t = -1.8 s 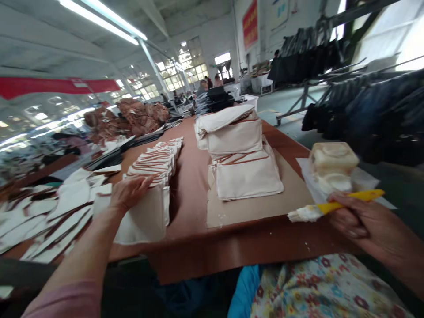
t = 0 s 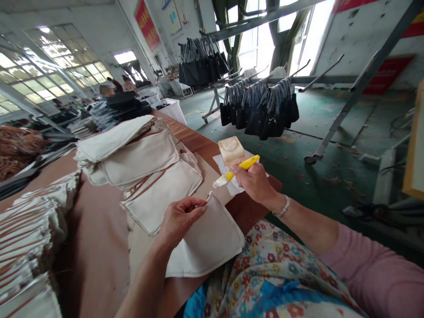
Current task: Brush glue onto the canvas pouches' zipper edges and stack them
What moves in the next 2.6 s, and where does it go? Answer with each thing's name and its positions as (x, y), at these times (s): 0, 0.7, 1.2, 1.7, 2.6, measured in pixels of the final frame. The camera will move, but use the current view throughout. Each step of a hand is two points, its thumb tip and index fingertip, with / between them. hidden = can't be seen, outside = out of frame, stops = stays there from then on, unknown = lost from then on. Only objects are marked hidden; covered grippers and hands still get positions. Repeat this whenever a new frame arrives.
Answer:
yellow-handled glue brush: (237, 170) (242, 185) (286, 152) (242, 185) (232, 191)
white canvas pouch with brown zipper: (202, 240) (191, 229) (161, 224) (179, 256) (188, 263)
left hand: (207, 206)/(205, 205) (205, 228)/(202, 224) (101, 186)/(152, 206) (175, 212)/(172, 220) (200, 216)/(200, 218)
right hand: (231, 166)/(236, 175) (238, 182)/(241, 189) (281, 145)/(282, 153) (240, 175)/(242, 184) (232, 185)/(235, 187)

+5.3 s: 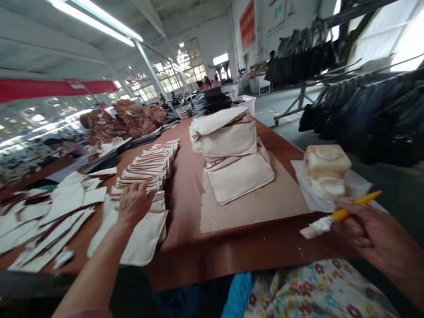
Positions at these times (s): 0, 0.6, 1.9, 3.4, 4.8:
yellow-handled glue brush: hidden (393, 213) (393, 195) (367, 203) (375, 193)
white canvas pouch with brown zipper: (129, 231) (193, 226) stops
white canvas pouch with brown zipper: (240, 178) (242, 172) (264, 215) (269, 246) (253, 235)
left hand: (160, 188)/(156, 184) (248, 156)/(240, 158) (270, 185)/(265, 189) (272, 220)/(260, 224) (299, 247)/(296, 250)

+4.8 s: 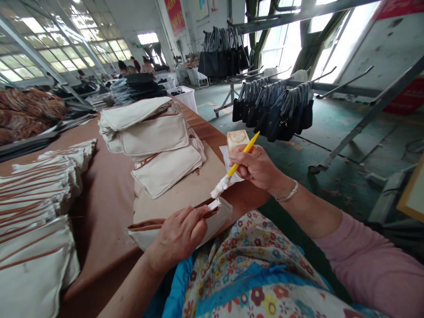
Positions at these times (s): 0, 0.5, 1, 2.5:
yellow-handled glue brush: (235, 166) (292, 136) (270, 154) (237, 165)
white canvas pouch with brown zipper: (182, 228) (196, 142) (172, 219) (197, 223)
left hand: (203, 223)/(204, 226) (170, 127)/(156, 126) unknown
right hand: (229, 160)/(236, 168) (304, 118)/(307, 130) (281, 139)/(285, 148) (229, 163)/(233, 170)

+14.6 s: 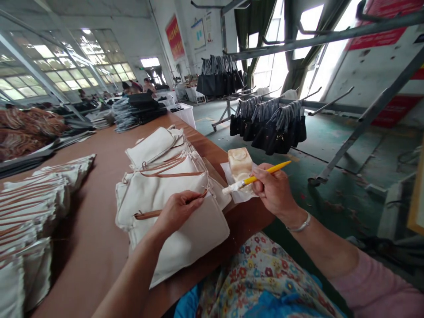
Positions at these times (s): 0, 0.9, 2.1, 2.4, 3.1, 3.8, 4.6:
yellow-handled glue brush: (256, 177) (240, 190) (280, 171) (263, 174) (269, 183) (260, 178) (265, 189)
white canvas pouch with brown zipper: (185, 234) (199, 252) (176, 229) (172, 224) (178, 226) (207, 248) (193, 234)
left hand: (204, 200)/(206, 200) (214, 230)/(214, 230) unknown
right hand: (254, 169)/(258, 179) (240, 183)/(244, 190) (275, 168)/(275, 174) (254, 175)/(253, 178) (262, 180)/(262, 185) (245, 177)/(249, 187) (257, 187)/(262, 197)

